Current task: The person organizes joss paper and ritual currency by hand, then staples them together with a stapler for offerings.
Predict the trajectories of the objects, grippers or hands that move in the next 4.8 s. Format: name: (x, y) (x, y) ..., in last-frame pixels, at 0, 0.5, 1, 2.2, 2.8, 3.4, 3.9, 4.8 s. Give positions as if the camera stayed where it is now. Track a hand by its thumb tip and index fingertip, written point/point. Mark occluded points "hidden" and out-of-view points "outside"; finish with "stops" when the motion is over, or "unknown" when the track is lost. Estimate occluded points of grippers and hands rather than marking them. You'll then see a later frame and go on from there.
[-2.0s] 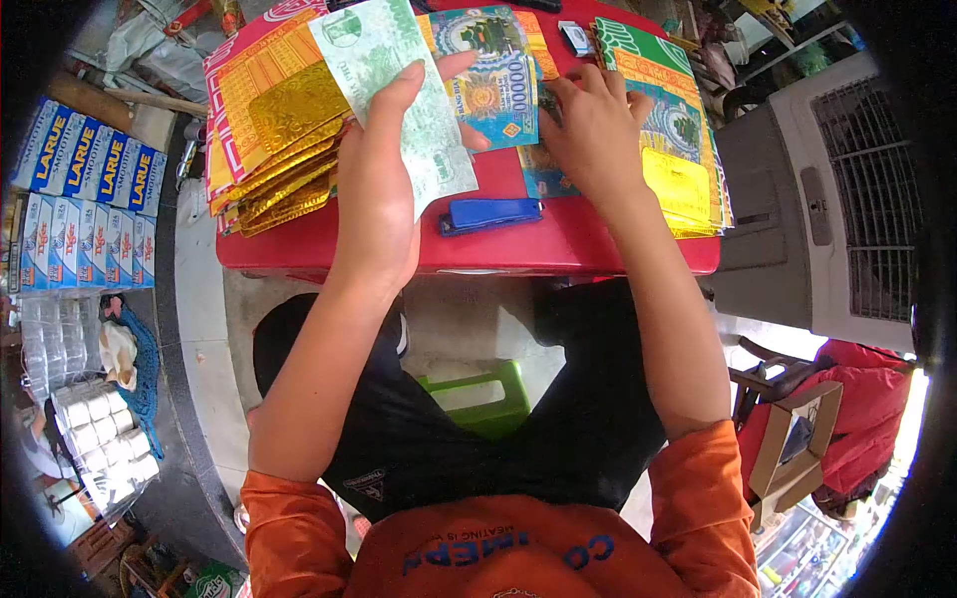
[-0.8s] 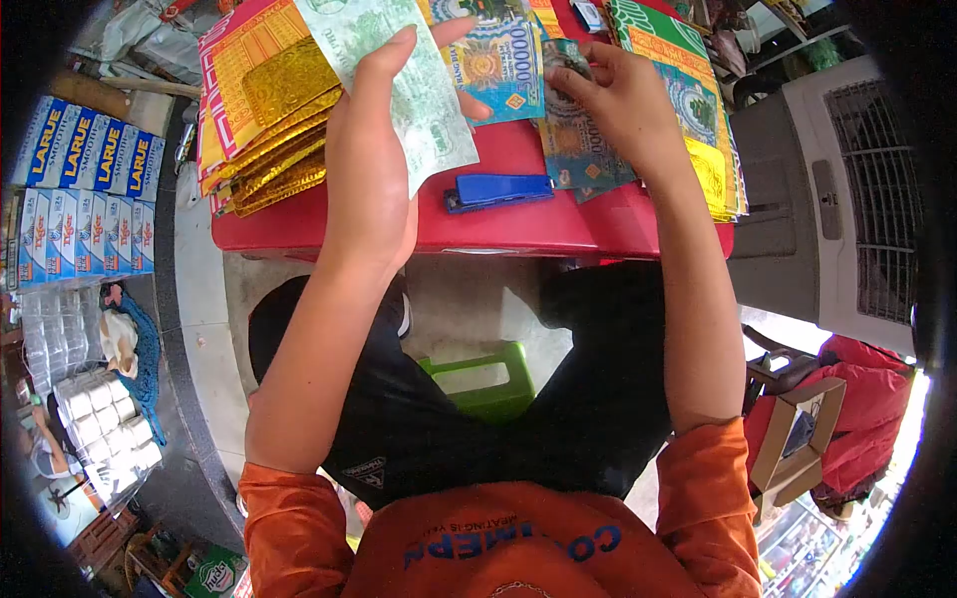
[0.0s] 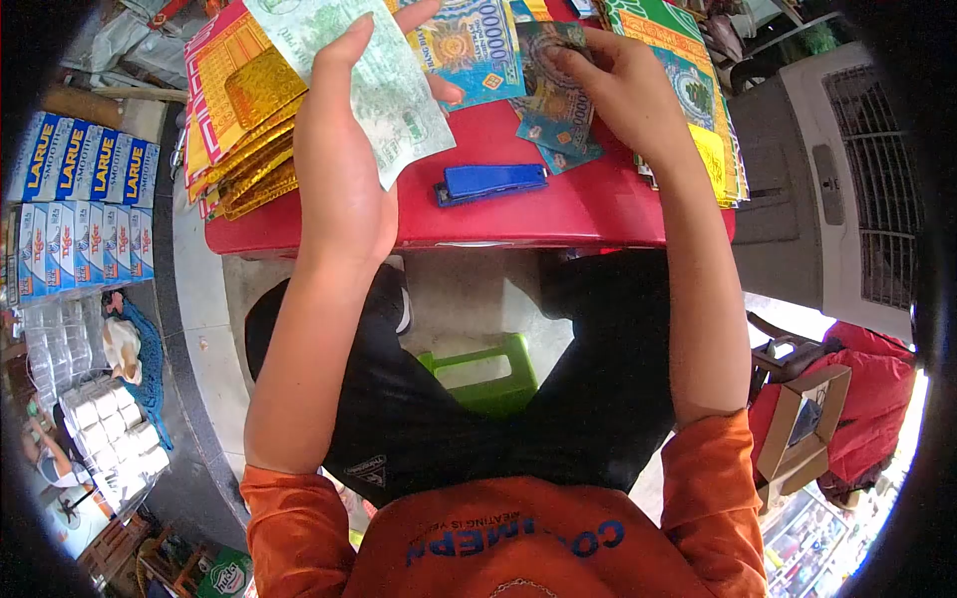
bunch of blue ritual banknotes with pale green backs: (363, 67) (372, 67) (356, 76) (362, 79) (401, 74) (454, 43) (496, 41) (415, 58)
blue ritual banknote: (467, 42) (478, 45) (463, 47) (467, 46) (547, 75) hidden hidden hidden
small stack of blue ritual banknotes: (558, 93) (544, 107) (549, 98) (537, 110) (542, 120) stops
left hand: (362, 12)/(399, 20) (367, 20)/(407, 9) (352, 16)/(381, 7) (360, 16)/(393, 8) (402, 40)/(463, 42) (476, 96)/(480, 63) (546, 83)/(500, 31) (435, 37)/(486, 44)
right hand: (554, 54)/(560, 46) (512, 76)/(529, 59) (523, 60)/(523, 60) (544, 61)/(569, 30) (564, 42)/(568, 49) (470, 71)/(501, 53) (556, 31)/(543, 51) (605, 14)/(590, 39)

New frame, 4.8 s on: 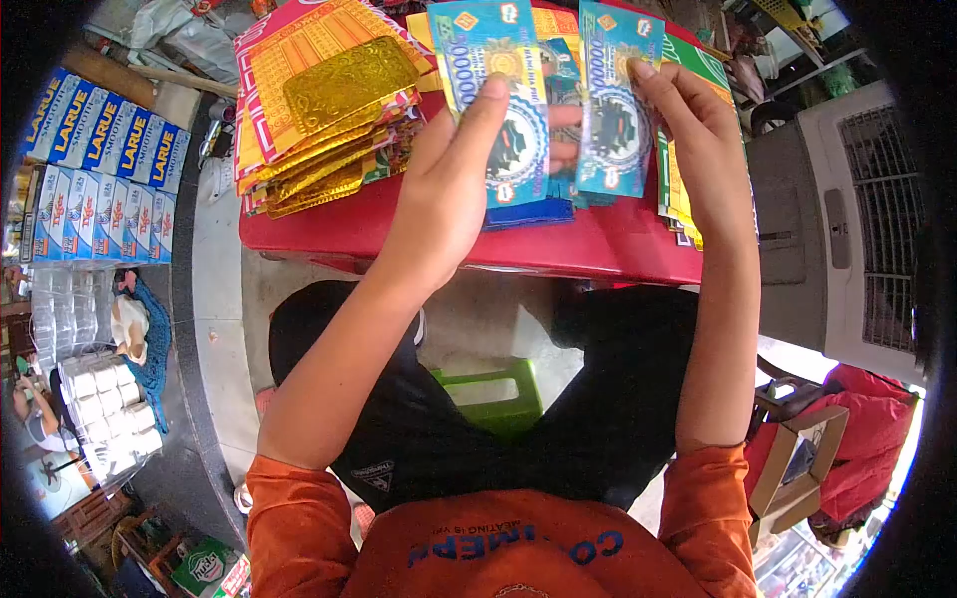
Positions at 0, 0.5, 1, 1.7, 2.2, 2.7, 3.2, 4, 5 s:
bunch of blue ritual banknotes with pale green backs: (489, 102) (500, 109) (495, 112) (533, 139) (519, 28) (448, 32) stops
left hand: (499, 80)/(539, 88) (504, 89)/(537, 95) (492, 81)/(517, 94) (532, 110)/(547, 109) (540, 131)/(518, 94) (513, 107)/(537, 105) (523, 127)/(535, 141) (253, 148)/(248, 114) (247, 138)/(234, 114)
right hand: (645, 70)/(628, 90) (572, 88)/(563, 95) (608, 79)/(597, 105) (558, 110)/(559, 120) (561, 12)/(558, 26) (589, 94)/(608, 81) (472, 44)/(480, 13) (358, 154)/(324, 98) (401, 54)/(424, 56)

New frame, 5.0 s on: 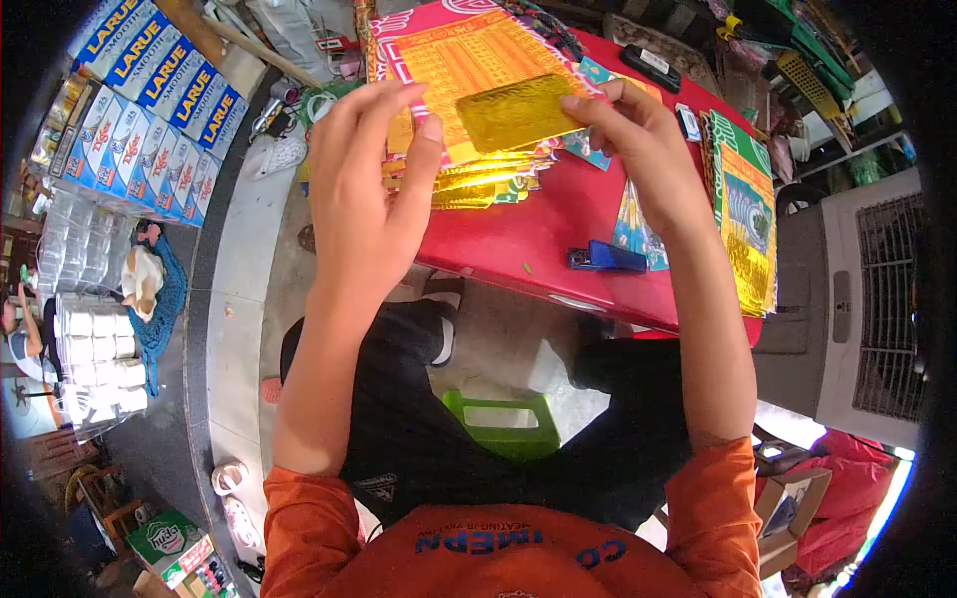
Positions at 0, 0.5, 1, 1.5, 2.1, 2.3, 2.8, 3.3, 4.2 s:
pink and orange joss paper set with gold foil: (478, 78) (502, 96) (506, 119) (507, 122) (503, 124) (498, 125) (501, 119) (480, 108) (478, 106)
left hand: (434, 126)/(416, 97) (421, 133)/(421, 224) (479, 162)/(482, 198) (484, 160)/(483, 198) (497, 171)/(493, 197) (483, 170)/(489, 202) (514, 185)/(507, 238) (502, 187)/(499, 244) (620, 283)/(593, 310)
right hand: (571, 106)/(578, 111) (627, 132)/(615, 127) (598, 182)/(578, 212) (596, 180)/(585, 207) (586, 186)/(575, 206) (582, 186)/(572, 205) (574, 182)/(562, 199) (588, 177)/(579, 207) (675, 191)/(700, 178)

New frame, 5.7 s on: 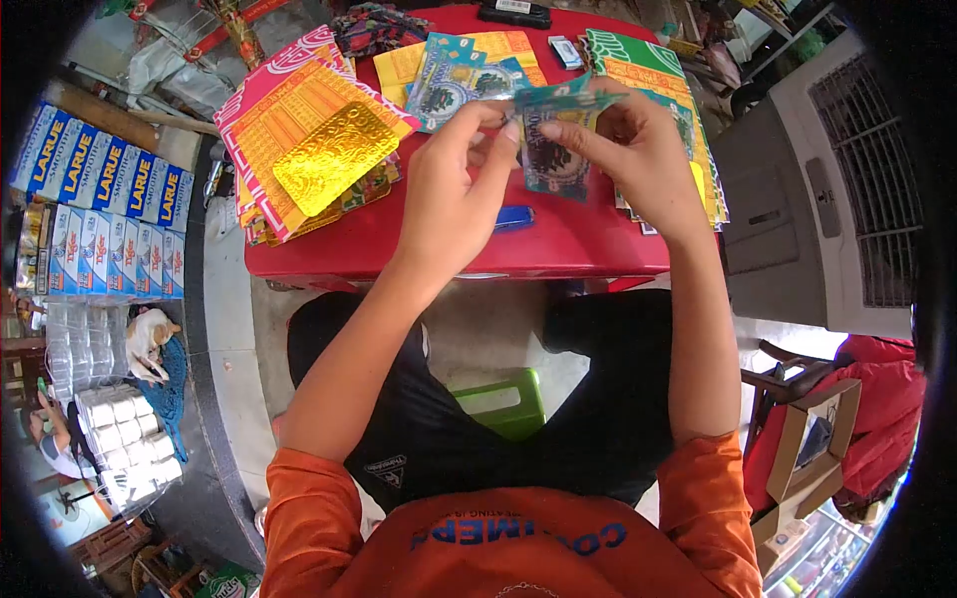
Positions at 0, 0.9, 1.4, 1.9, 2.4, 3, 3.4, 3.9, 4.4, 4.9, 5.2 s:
small stack of blue ritual banknotes: (556, 138) (538, 133) (538, 141) (535, 118) (531, 127) (529, 124) (524, 125) (516, 122) (523, 123) (533, 117) (505, 149)
left hand: (518, 137)/(513, 125) (518, 146)/(508, 94) (513, 130)/(504, 106) (503, 130)/(490, 98) (500, 123)/(498, 106) (500, 125)/(487, 108) (491, 126)/(482, 112) (488, 132)/(481, 115) (488, 133)/(481, 110) (508, 116)/(511, 96) (487, 104)/(528, 110)
right hand: (558, 130)/(563, 115) (553, 131)/(554, 112) (552, 132)/(554, 117) (551, 129)/(558, 112) (553, 130)/(554, 113) (543, 136)/(560, 126) (545, 138)/(551, 121) (541, 140)/(545, 121) (543, 140)/(548, 124) (554, 116)/(549, 112) (528, 141)/(526, 163)

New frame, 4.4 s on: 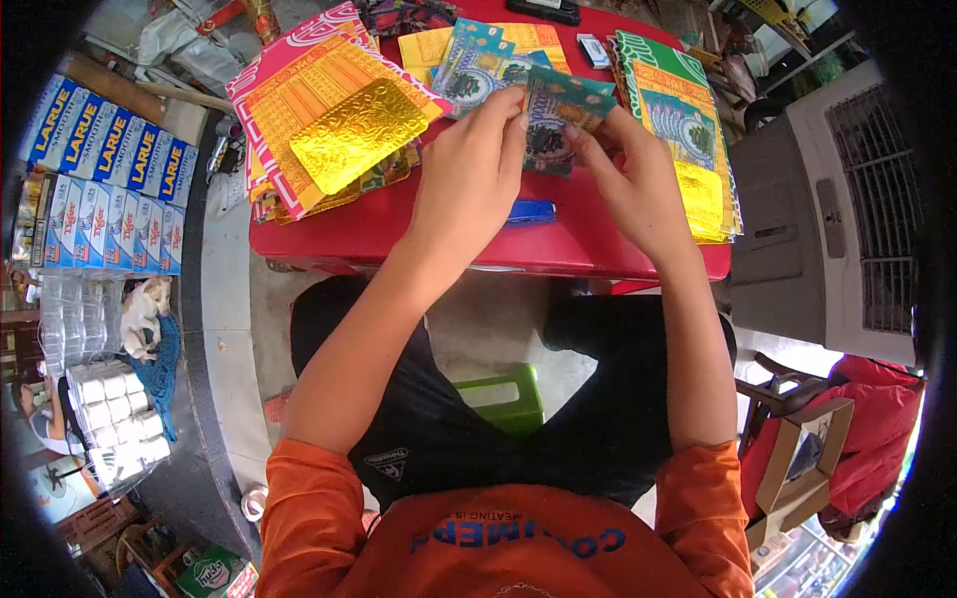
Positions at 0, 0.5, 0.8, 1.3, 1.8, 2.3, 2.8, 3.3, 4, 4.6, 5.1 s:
small stack of blue ritual banknotes: (562, 117) (584, 112) (556, 143) (547, 132) (540, 125) (538, 128) (540, 126) (540, 123) (537, 123) (529, 116) (514, 117)
left hand: (522, 123)/(515, 99) (552, 108)/(551, 88) (534, 93)/(569, 104) (499, 72)/(543, 92) (480, 64)/(536, 79) (485, 65)/(540, 85) (485, 67)/(539, 81) (506, 77)/(544, 88) (516, 84)/(541, 88) (507, 85)/(524, 75) (492, 75)/(522, 75)
right hand: (575, 136)/(581, 121) (597, 113)/(589, 108) (570, 135)/(564, 158) (562, 130)/(550, 161) (565, 132)/(558, 167) (562, 136)/(561, 175) (561, 132)/(556, 169) (564, 129)/(548, 156) (563, 131)/(549, 160) (583, 150)/(577, 146) (643, 102)/(655, 54)

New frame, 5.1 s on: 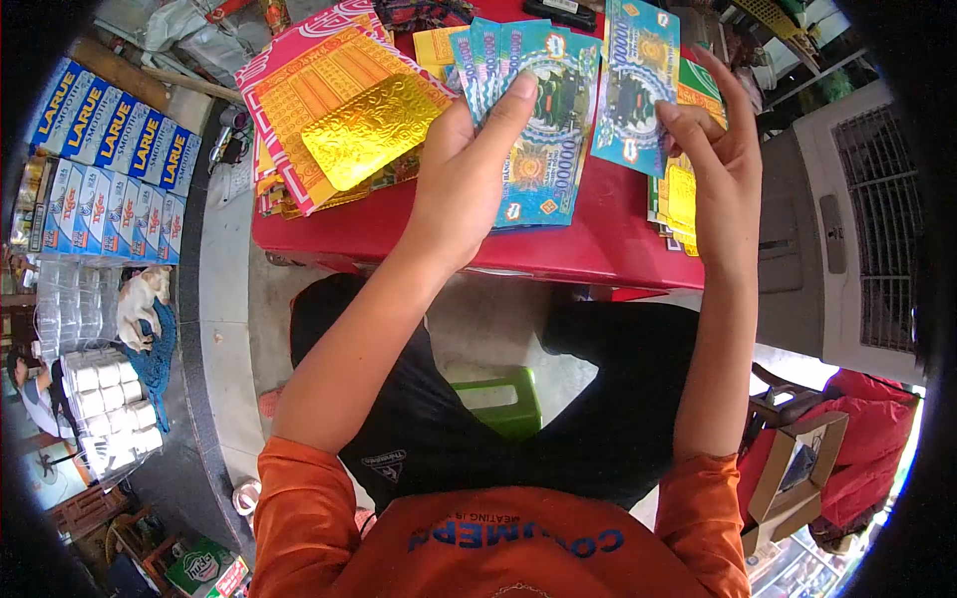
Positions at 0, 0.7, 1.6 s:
right hand: (666, 116)/(678, 68) (676, 113)/(697, 110) (571, 113)/(606, 101)

